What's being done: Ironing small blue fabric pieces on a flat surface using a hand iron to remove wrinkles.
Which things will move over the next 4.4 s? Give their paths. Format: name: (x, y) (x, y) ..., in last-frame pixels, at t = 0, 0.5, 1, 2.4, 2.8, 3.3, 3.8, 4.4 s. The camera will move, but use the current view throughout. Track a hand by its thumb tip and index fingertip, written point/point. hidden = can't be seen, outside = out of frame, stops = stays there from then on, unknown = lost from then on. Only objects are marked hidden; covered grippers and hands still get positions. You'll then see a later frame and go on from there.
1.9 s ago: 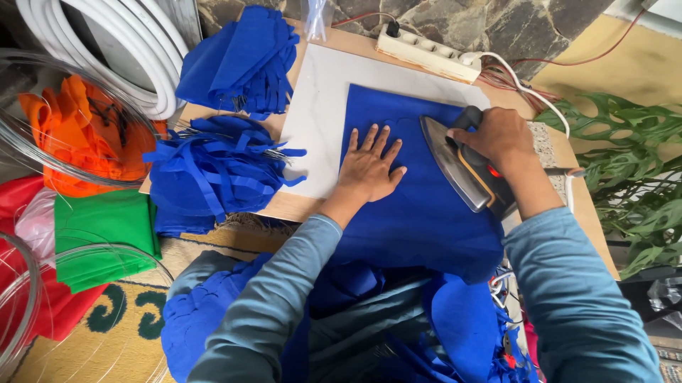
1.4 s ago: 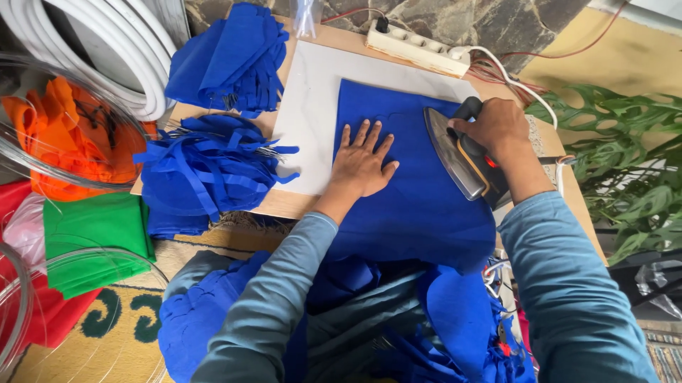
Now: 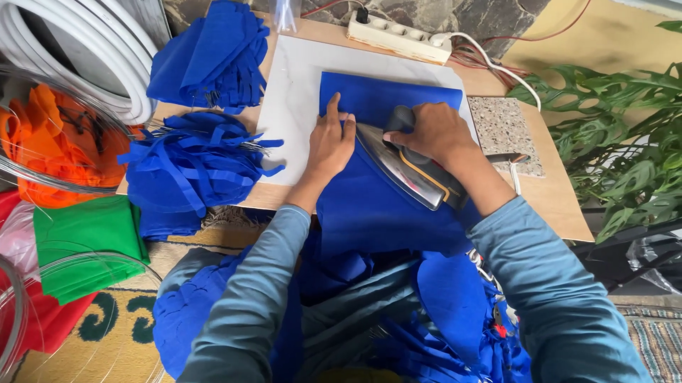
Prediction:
grey and steel clothes iron: (409, 163) (415, 168) (415, 171) (569, 196) (582, 200) (570, 204) (466, 164) (401, 134)
blue scalloped fabric petal: (373, 162) (373, 162) (373, 162) (398, 62) (417, 116) (408, 140) (394, 150) (394, 150)
left hand: (349, 120)/(337, 96) (334, 131)/(343, 106) (336, 129)/(347, 113) (367, 7)/outside (442, 64)/(465, 21) (455, 90)/(446, 67) (377, 186)/(379, 174) (370, 181)/(375, 169)
right hand: (391, 138)/(417, 128) (396, 146)/(420, 134) (398, 152)/(419, 142) (563, 168)/(590, 163) (578, 176)/(605, 172) (562, 180)/(587, 177) (451, 139)/(478, 131) (386, 111)/(412, 102)

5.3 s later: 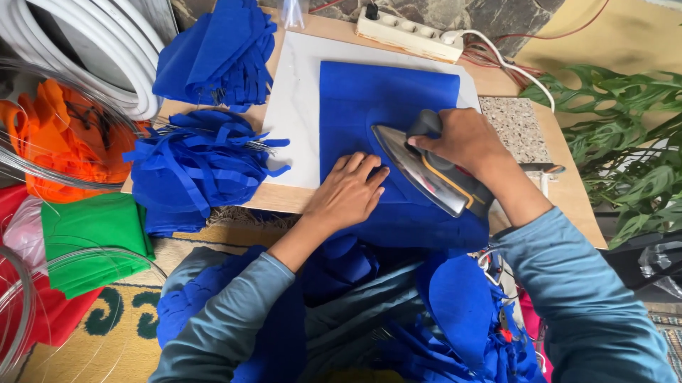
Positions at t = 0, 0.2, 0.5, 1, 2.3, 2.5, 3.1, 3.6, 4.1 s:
grey and steel clothes iron: (429, 167) (438, 155) (437, 132) (464, 140) (590, 112) (593, 118) (614, 118) stops
blue scalloped fabric petal: (392, 155) (392, 155) (392, 155) (392, 155) (392, 155) (392, 155) (415, 149) (446, 133) (474, 286)
left hand: (381, 188)/(384, 172) (380, 187)/(385, 170) (378, 189)/(387, 167) (380, 188)/(391, 168) (394, 190)/(400, 169) (394, 192)/(400, 170) (436, 199)/(440, 186) (451, 124)/(453, 128) (435, 300)/(460, 290)
right hand: (414, 143)/(441, 133) (427, 131)/(456, 121) (421, 108)/(453, 99) (449, 115)/(481, 110) (611, 115)/(607, 116) (604, 122)/(612, 118) outside (485, 291)/(445, 272) (529, 305)/(522, 282)

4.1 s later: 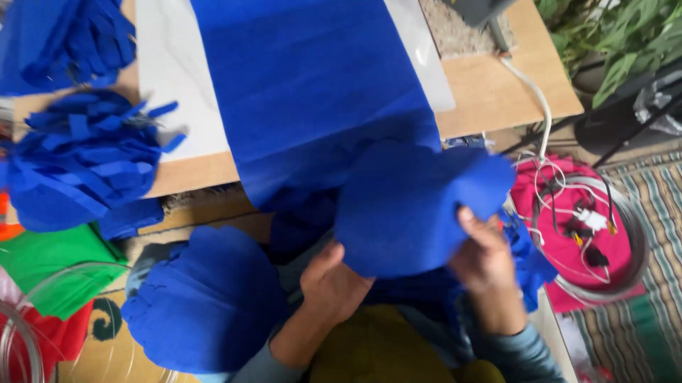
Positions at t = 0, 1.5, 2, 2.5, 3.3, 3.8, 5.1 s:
blue scalloped fabric petal: (416, 207) (435, 213) (419, 223) stops
blue scalloped fabric petal: (208, 300) (208, 300) (208, 300) (208, 300) (199, 315) (234, 303) (313, 46)
left hand: (341, 248)/(367, 227) (409, 221)/(407, 197) (314, 290)/(307, 263) (164, 319)/(117, 312) (124, 338)/(117, 335) outside (229, 38)/outside
right hand: (463, 216)/(456, 191) (457, 204)/(469, 187) (453, 207)/(463, 184) (442, 211)/(455, 190) (438, 218)/(447, 194) (372, 274)/(374, 229) (357, 50)/(360, 11)

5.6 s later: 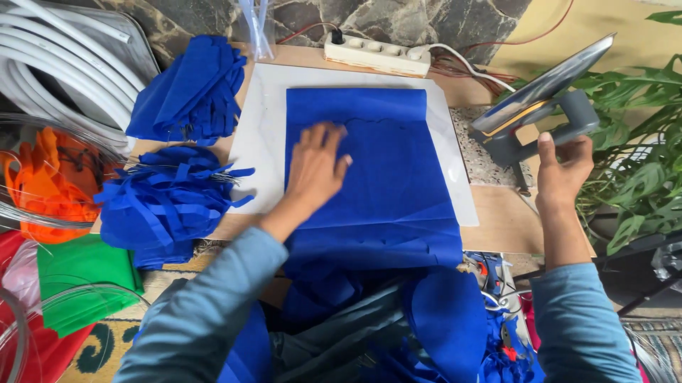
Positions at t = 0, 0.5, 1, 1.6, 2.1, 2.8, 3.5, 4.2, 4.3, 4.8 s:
grey and steel clothes iron: (538, 109) (549, 95) (388, 150) (343, 173) (345, 173) (343, 168) (373, 182) (378, 147) (381, 149) (401, 154)
blue scalloped fabric petal: (382, 165) (352, 169) stops
left hand: (342, 160)/(342, 129) (336, 233)/(332, 206) (321, 224)/(322, 211) (310, 221)/(318, 195) (313, 222)/(321, 196) (312, 222)/(321, 200) (321, 228)/(329, 206) (340, 177)/(321, 149) stops
right hand: (546, 139)/(560, 136) (584, 79)/(594, 85) (380, 123)/(406, 109) (338, 150)/(359, 135) (334, 148)/(356, 133) (331, 147)/(355, 133) (362, 159)/(391, 145) (367, 123)/(396, 113) (369, 126)/(400, 115) (390, 129)/(422, 122)

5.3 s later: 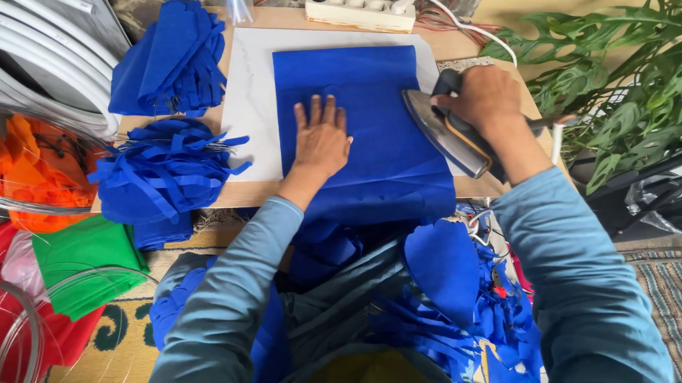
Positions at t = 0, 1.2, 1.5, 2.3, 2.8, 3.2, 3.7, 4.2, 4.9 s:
grey and steel clothes iron: (453, 128) (541, 125) (535, 128) (367, 143) (341, 121) (369, 149) (377, 163) (377, 176) (375, 130)
blue scalloped fabric petal: (360, 128) outside (384, 52) (327, 135) stops
left hand: (348, 138)/(337, 110) outside (357, 83)/(342, 63) (325, 183)/(326, 166) (322, 183)/(322, 169) (314, 177)/(315, 173) (290, 133)/(308, 119) (289, 130)/(309, 118) (306, 149)/(313, 146)
right hand: (437, 102)/(474, 97) (531, 96)/(570, 95) (527, 94)/(564, 93) (347, 121)/(371, 104) (321, 98)/(346, 82) (352, 129)/(377, 115) (362, 150)/(385, 135) (364, 172)/(381, 154) (355, 114)/(380, 99)

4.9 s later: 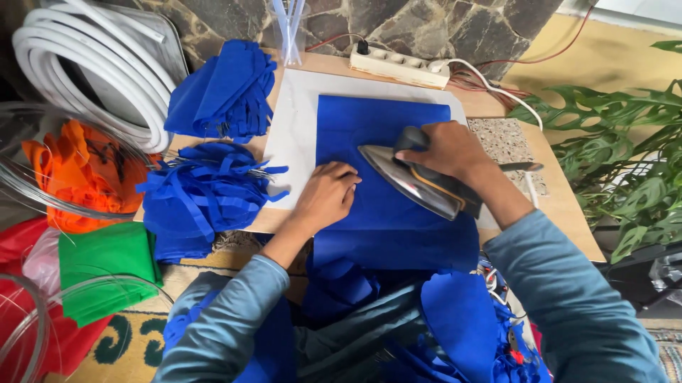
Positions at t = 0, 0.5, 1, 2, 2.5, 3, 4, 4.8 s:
grey and steel clothes iron: (418, 177) (392, 152) (420, 172) (440, 172) (397, 179) (410, 204) (429, 224) (615, 159)
left hand: (350, 186)/(356, 184) (351, 187)/(355, 182) (367, 168)/(363, 160) (366, 158)/(355, 138) (340, 144)/(335, 130) (356, 139)/(354, 137) (353, 166)/(358, 157) (410, 196)/(404, 169)
right hand: (401, 159)/(425, 148) (379, 129)/(403, 120) (402, 149)/(432, 141) (423, 149)/(455, 144) (382, 157)/(406, 147) (394, 194)/(412, 179) (420, 220)/(434, 208) (654, 162)/(654, 160)

